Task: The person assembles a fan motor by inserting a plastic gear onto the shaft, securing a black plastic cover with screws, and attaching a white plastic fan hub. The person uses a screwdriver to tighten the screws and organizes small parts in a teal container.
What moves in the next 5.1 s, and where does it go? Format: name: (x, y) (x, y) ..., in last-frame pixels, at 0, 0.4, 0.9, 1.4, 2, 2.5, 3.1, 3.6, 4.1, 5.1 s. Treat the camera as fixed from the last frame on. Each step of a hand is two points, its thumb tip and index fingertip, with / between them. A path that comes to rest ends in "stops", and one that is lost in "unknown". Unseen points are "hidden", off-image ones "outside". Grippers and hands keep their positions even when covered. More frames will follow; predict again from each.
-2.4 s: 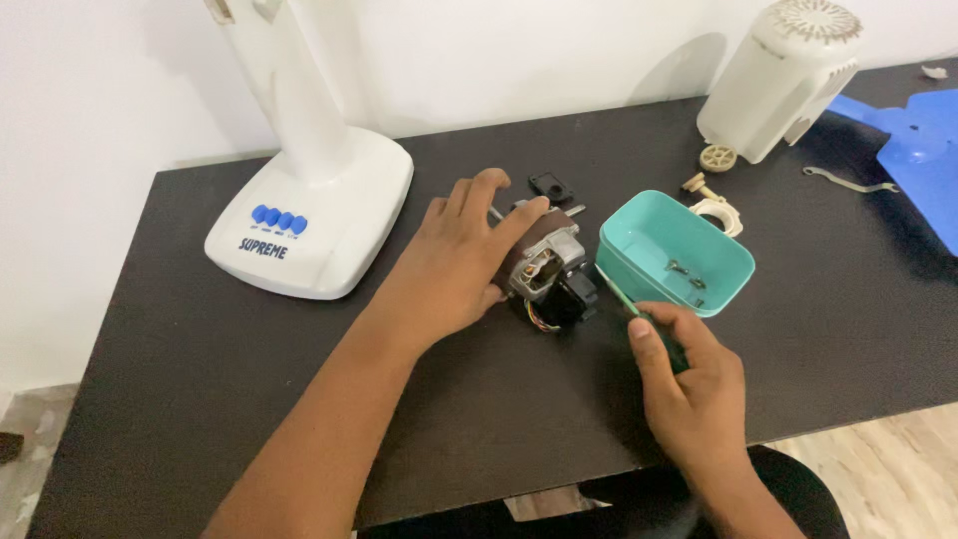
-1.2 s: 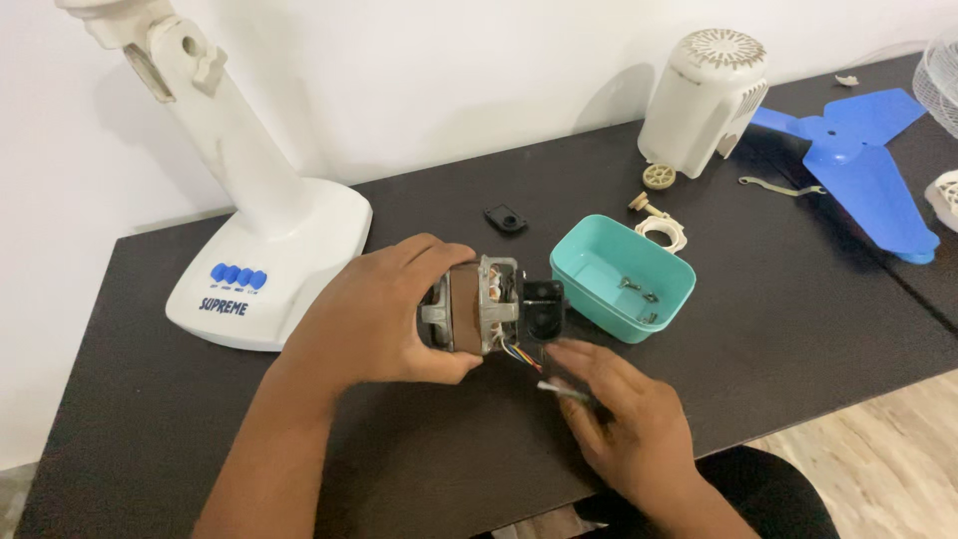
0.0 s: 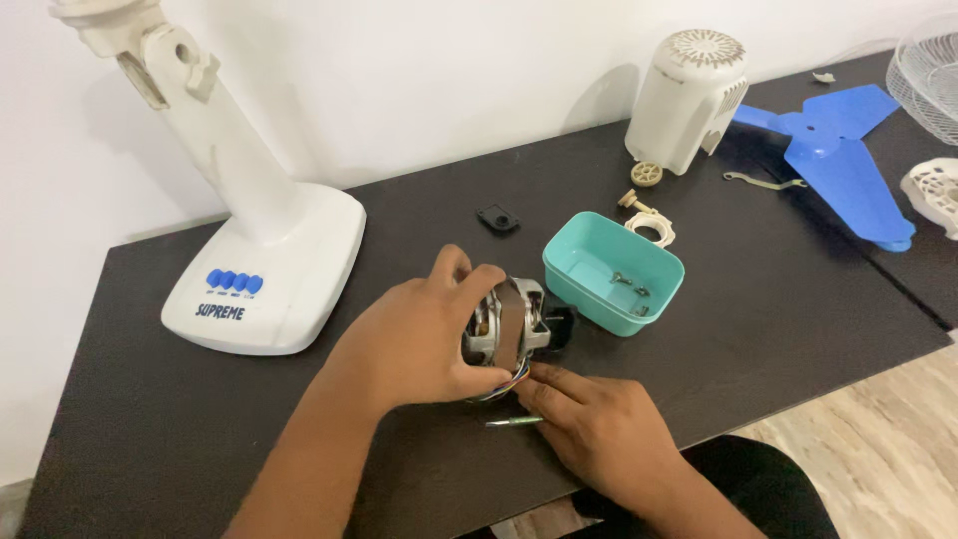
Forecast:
metal fan motor: (509, 323) (509, 322) (515, 324) (495, 324) (446, 296) (438, 289) (437, 289) (438, 282) (439, 281) (443, 293)
green screwdriver: (524, 421) (526, 417) (592, 432) (674, 316) (765, 297) (863, 283) (565, 287) (553, 317) stops
teal plastic container: (612, 274) (612, 274) (612, 274) (617, 277) (690, 267) (775, 259) stops
left hand: (501, 383)/(497, 275) (513, 414)/(494, 262) (499, 390)/(495, 264) (485, 389)/(479, 275) (441, 364)/(427, 258) (440, 356)/(415, 252) (436, 355)/(418, 247) (438, 344)/(418, 239) (440, 342)/(417, 237) (467, 299)/(422, 217)
right hand: (539, 418)/(520, 381) (540, 421)/(524, 386) (559, 399)/(582, 395) (605, 340)/(723, 247) (669, 313)/(776, 281) (751, 295)/(900, 280) (578, 297)/(588, 296) (654, 143)/(652, 141) (511, 238)/(513, 181) (511, 237)/(525, 138)

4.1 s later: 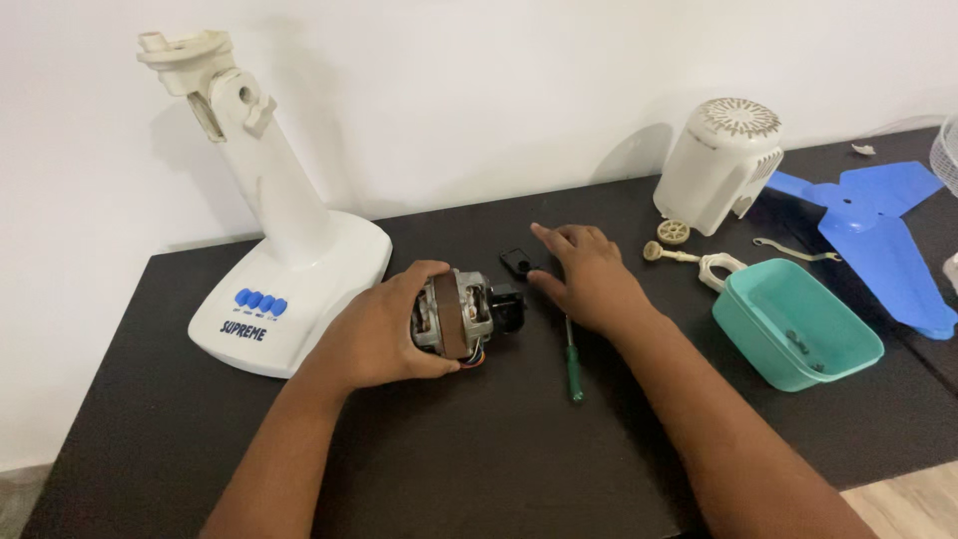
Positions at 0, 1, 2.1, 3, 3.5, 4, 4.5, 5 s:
black plastic gearbox cover: (518, 264) (535, 254) (463, 269) (462, 266) (466, 273) (455, 269) (443, 260) (433, 256)
beige plastic gear with shaft: (666, 253) (666, 253) (666, 253) (634, 267) (586, 277) (535, 287) (507, 279) (557, 202)
left hand: (455, 375)/(443, 270) (486, 336)/(450, 252) (466, 288)/(448, 251) (458, 280)/(449, 249) (469, 290)/(453, 258) (460, 282)/(441, 255) (442, 268)/(428, 246) (433, 272)/(431, 237)
right hand: (534, 277)/(540, 222) (533, 278)/(555, 186) (706, 251)/(691, 245) (667, 263)/(653, 261) (616, 279)/(605, 267) (561, 288)/(551, 277) (531, 289)/(525, 276) (564, 233)/(557, 222)

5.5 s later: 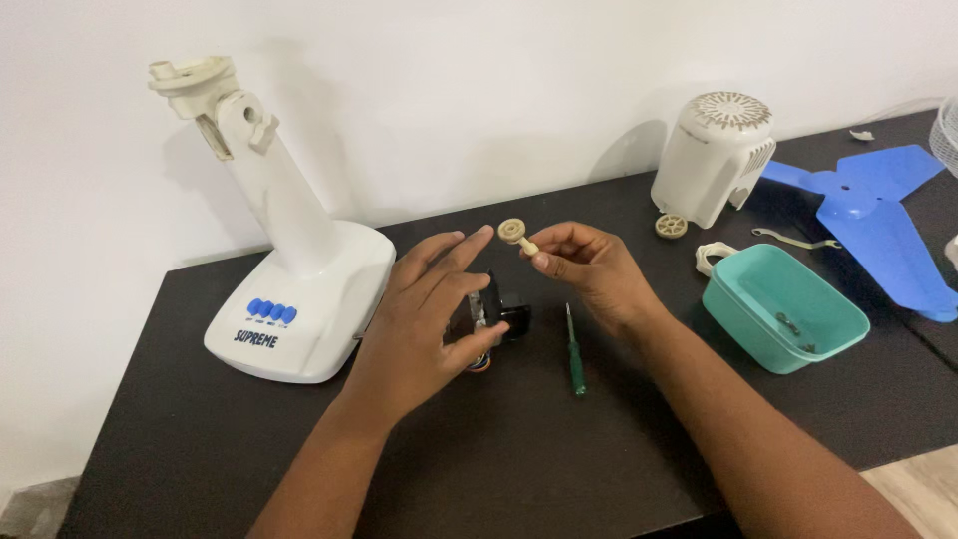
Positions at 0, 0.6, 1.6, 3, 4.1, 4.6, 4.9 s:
metal fan motor: (485, 317) (485, 317) (485, 317) (485, 317) (485, 317) (474, 324) (463, 303)
black plastic gearbox cover: (489, 292) (476, 274) (456, 259) (487, 262) (543, 210) (545, 205) (536, 214)
beige plastic gear with shaft: (516, 235) (524, 238) (516, 255) (495, 265) (563, 211) (564, 209) (553, 218)
left hand: (504, 334)/(483, 288) (485, 306)/(465, 248) (466, 287)/(443, 242) (470, 300)/(485, 260) (480, 297)/(460, 253) (496, 382)/(475, 267) (489, 345)/(452, 263)
right hand: (534, 257)/(529, 246) (539, 252)/(536, 249) (540, 258)/(536, 250) (516, 271)/(523, 269) (580, 226)/(594, 237) (581, 223)/(596, 235) (574, 230)/(588, 242)

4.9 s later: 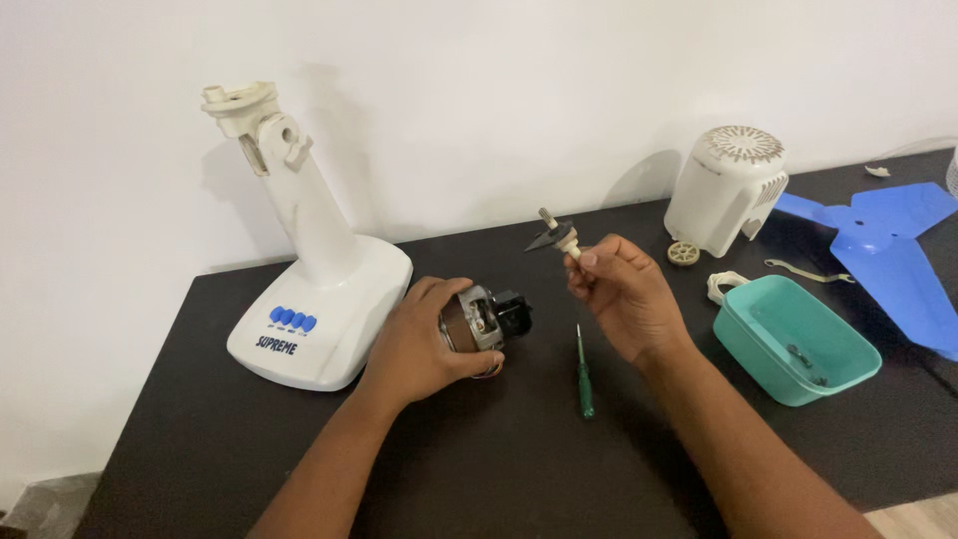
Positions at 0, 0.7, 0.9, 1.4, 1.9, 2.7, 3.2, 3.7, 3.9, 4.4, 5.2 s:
metal fan motor: (476, 319) (454, 302) (470, 312) (484, 320) (492, 332) stops
black plastic gearbox cover: (549, 237) (548, 236) (551, 235) (536, 252) (505, 303) (461, 276) (467, 280) (466, 283) (467, 283) (464, 285) (482, 288)
beige plastic gear with shaft: (566, 241) (555, 244) (557, 244) (545, 252) (509, 289) (535, 281) (560, 313) (544, 320) (538, 322) stops
left hand: (500, 361)/(467, 280) (486, 326)/(444, 275) (502, 350)/(453, 286) (512, 361)/(471, 287) (511, 348)/(491, 262) (471, 307)/(452, 266) (480, 304)/(456, 267) (480, 309)/(460, 276) (480, 308)/(459, 276) (480, 308)/(463, 276) (490, 314)/(469, 272)
right hand: (586, 254)/(599, 265) (566, 269)/(572, 263) (564, 268)/(571, 263) (553, 278)/(561, 269) (538, 307)/(536, 296) (558, 284)/(557, 274) (571, 326)/(579, 319) (548, 336)/(564, 338) (544, 340)/(557, 340) (542, 340)/(551, 338) (606, 289)/(590, 296)

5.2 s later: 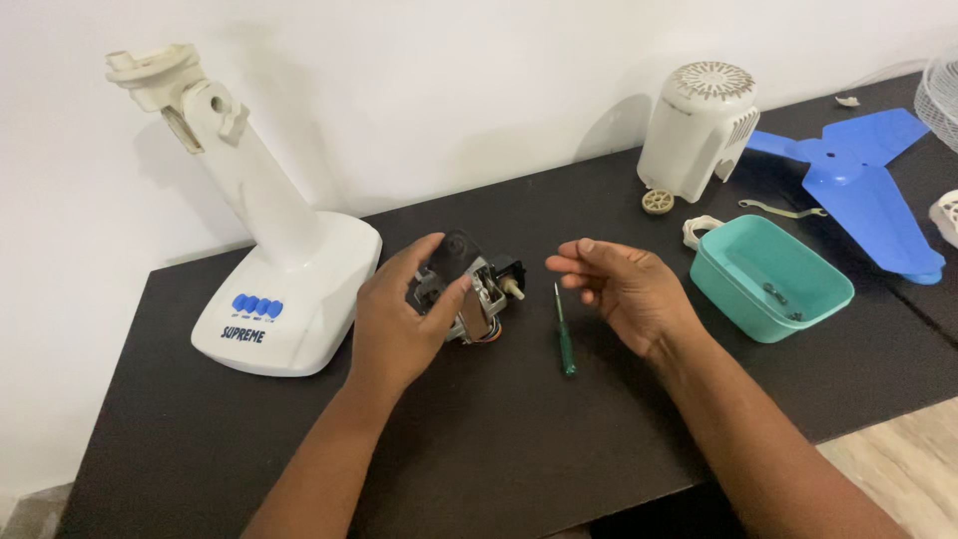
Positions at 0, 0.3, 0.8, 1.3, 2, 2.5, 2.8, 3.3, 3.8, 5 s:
metal fan motor: (476, 304) (476, 304) (476, 304) (472, 289) (462, 292) (465, 292) (465, 291) (467, 292) (464, 289) (436, 288)
black plastic gearbox cover: (454, 256) (481, 269) (508, 281) (511, 283) (539, 272) (518, 285) (513, 281) (510, 281) (508, 280) (438, 227)
beige plastic gear with shaft: (510, 284) (510, 284) hidden hidden (512, 285) hidden hidden hidden hidden (449, 226)
left hand: (464, 282)/(439, 240) (488, 295)/(466, 249) (499, 311)/(500, 263) (506, 320)/(510, 258) (495, 322)/(440, 246) (493, 333)/(440, 247) (496, 336)/(444, 247) (493, 331)/(445, 244) (501, 310)/(452, 252) (420, 237)/(414, 222)
right hand: (583, 245)/(568, 254) (559, 257)/(552, 269) (532, 312)/(521, 252) (520, 313)/(516, 258) (533, 291)/(553, 257) (515, 305)/(536, 278) (513, 301)/(531, 277) (518, 300)/(536, 281) (516, 309)/(526, 279) (509, 275)/(516, 245)

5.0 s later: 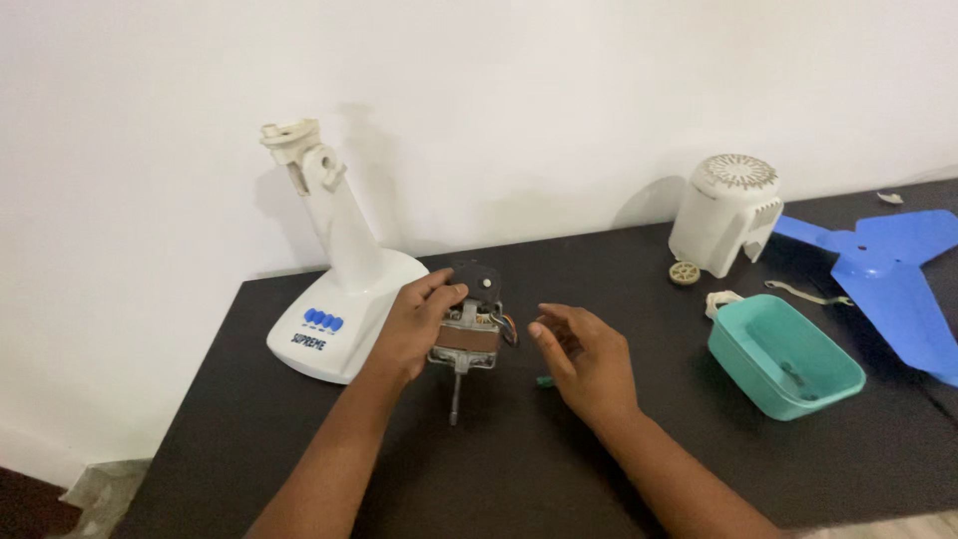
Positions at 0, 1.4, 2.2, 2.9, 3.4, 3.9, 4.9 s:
metal fan motor: (469, 334) (451, 342) stops
black plastic gearbox cover: (476, 281) (441, 285) stops
beige plastic gear with shaft: (486, 281) (451, 285) (451, 287) (452, 288) stops
left hand: (460, 288)/(457, 274) (431, 294)/(446, 297) (434, 297)/(447, 299) (421, 297)/(444, 301) (436, 292)/(452, 298) stops
right hand: (530, 329)/(540, 304) (466, 294)/(456, 265) (467, 298)/(458, 263) (463, 295)/(455, 268) (457, 300)/(446, 273) (475, 280)/(470, 261) (468, 286)/(452, 257)

